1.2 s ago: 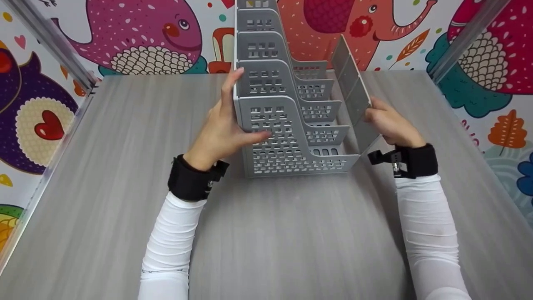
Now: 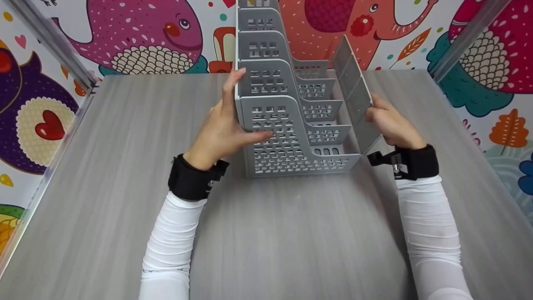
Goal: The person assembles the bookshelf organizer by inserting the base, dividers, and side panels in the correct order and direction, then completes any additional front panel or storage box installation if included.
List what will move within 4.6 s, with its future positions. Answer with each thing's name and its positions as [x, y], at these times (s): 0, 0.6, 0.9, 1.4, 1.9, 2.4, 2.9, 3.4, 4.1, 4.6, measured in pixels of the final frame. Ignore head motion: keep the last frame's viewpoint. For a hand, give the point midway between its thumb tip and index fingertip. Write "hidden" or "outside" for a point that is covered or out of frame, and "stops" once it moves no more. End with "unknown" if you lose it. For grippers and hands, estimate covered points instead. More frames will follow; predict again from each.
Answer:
gray solid front panel: [355, 93] [355, 95] [352, 95] [350, 94] [349, 94] [348, 94] [346, 100] [345, 102] [346, 105] [344, 107]
right hand: [362, 107] [363, 103] [363, 103] [361, 103] [360, 103] [358, 104] [354, 111] [343, 107] [330, 85] [328, 94]

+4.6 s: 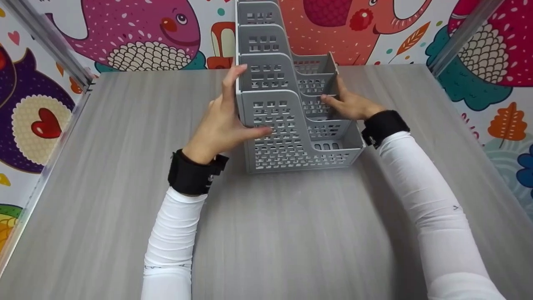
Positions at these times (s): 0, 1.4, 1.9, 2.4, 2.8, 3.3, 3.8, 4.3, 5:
gray perforated file organizer: [291, 99] [293, 99] [287, 97] [280, 84] [284, 77] [297, 73] [300, 70] [300, 62] hidden
gray solid front panel: [344, 102] [344, 105] [344, 111] [338, 123] [335, 130] [322, 137] [303, 134] [299, 124] hidden
left hand: [259, 105] [259, 104] [252, 100] [218, 78] [237, 103] [264, 153] [249, 135] [241, 119] unknown
right hand: [328, 89] [329, 91] [330, 95] [335, 124] [329, 128] [315, 132] [350, 113] [351, 113] unknown

